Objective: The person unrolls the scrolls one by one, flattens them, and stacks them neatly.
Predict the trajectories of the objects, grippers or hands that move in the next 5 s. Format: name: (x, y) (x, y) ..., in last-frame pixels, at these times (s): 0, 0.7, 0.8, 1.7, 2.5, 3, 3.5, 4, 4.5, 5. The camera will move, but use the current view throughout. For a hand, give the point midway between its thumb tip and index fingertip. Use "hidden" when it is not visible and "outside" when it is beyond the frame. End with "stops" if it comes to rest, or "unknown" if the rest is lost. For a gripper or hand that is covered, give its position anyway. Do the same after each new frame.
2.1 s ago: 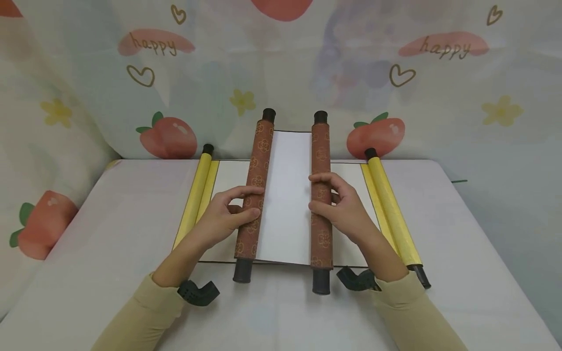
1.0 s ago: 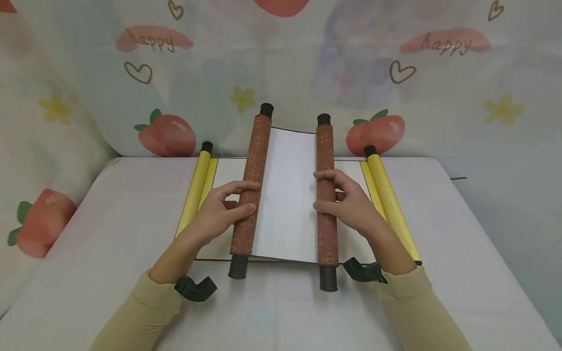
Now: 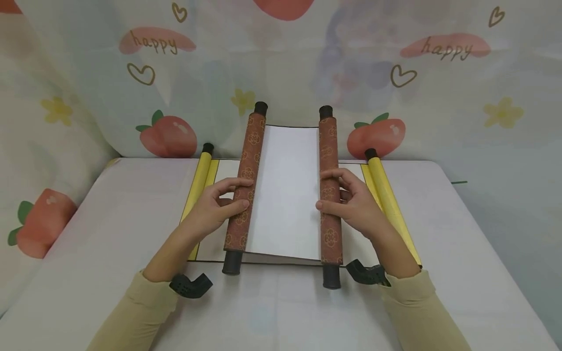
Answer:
left hand: (261, 193) (256, 192) (257, 192) (252, 189) (244, 186) (251, 190) stops
right hand: (330, 190) (333, 190) (332, 191) (339, 188) (334, 187) (346, 192) (351, 193) (348, 195) (353, 195) (352, 191)

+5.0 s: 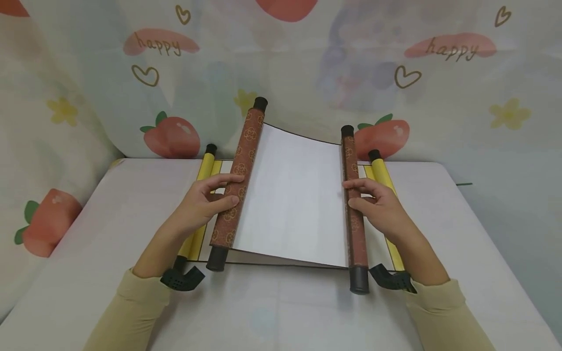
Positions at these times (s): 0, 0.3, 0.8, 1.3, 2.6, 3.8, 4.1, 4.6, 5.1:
left hand: (251, 190) (250, 189) (247, 187) (247, 187) (246, 187) (250, 197) (243, 197) (244, 204) (240, 199)
right hand: (356, 192) (352, 193) (359, 192) (355, 193) (363, 194) (372, 183) (374, 180) (382, 177) (385, 174)

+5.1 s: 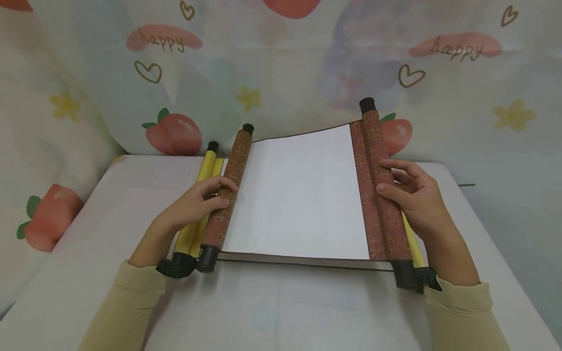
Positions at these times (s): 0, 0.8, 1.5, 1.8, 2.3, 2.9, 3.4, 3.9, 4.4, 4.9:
left hand: (242, 197) (243, 202) (240, 203) (237, 199) (237, 199) (236, 194) (234, 196) (230, 196) (231, 190) (233, 197)
right hand: (388, 174) (393, 172) (399, 171) (402, 170) (404, 170) (411, 168) (413, 168) (414, 168) (420, 167) (421, 167)

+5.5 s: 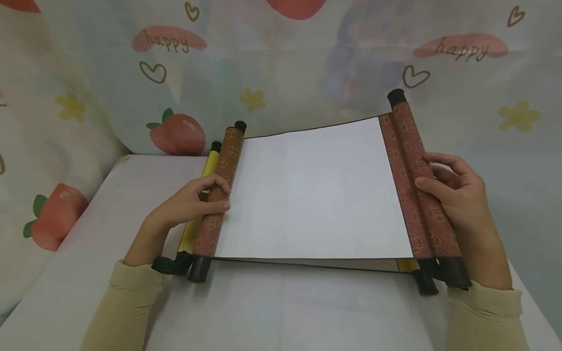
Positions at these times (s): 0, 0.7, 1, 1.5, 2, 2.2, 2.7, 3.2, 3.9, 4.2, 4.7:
red-brown patterned scroll: (316, 191) (324, 195) (312, 194) (305, 195) (302, 196) (302, 195) (296, 195) (292, 195) (289, 197) (287, 196) (281, 193)
left hand: (238, 200) (250, 197) (238, 199) (224, 195) (223, 200) (220, 201) (210, 195) (205, 197) (194, 200) (188, 200) (178, 191)
right hand: (429, 167) (436, 167) (432, 168) (426, 168) (425, 168) (425, 168) (425, 168) (422, 169) (419, 171) (417, 172) (410, 176)

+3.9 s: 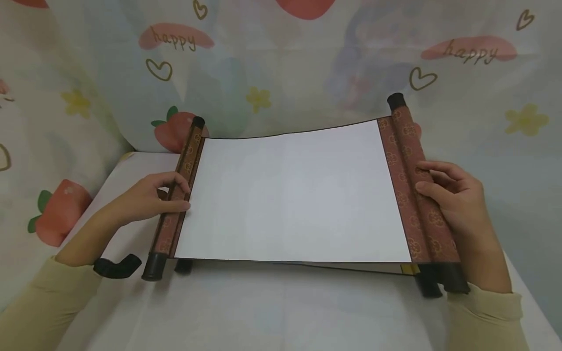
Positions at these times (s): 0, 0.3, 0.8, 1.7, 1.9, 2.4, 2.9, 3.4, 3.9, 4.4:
red-brown patterned scroll: (295, 197) (293, 197) (287, 193) (286, 194) (286, 196) (286, 200) (283, 205) (280, 209) stops
left hand: (199, 199) (193, 198) (183, 190) (180, 188) (180, 188) (181, 190) (182, 197) (185, 200) (189, 198) (194, 201)
right hand: (427, 173) (425, 174) (417, 178) (414, 183) (412, 185) (409, 190) (403, 194) (393, 198) (387, 200) (379, 203)

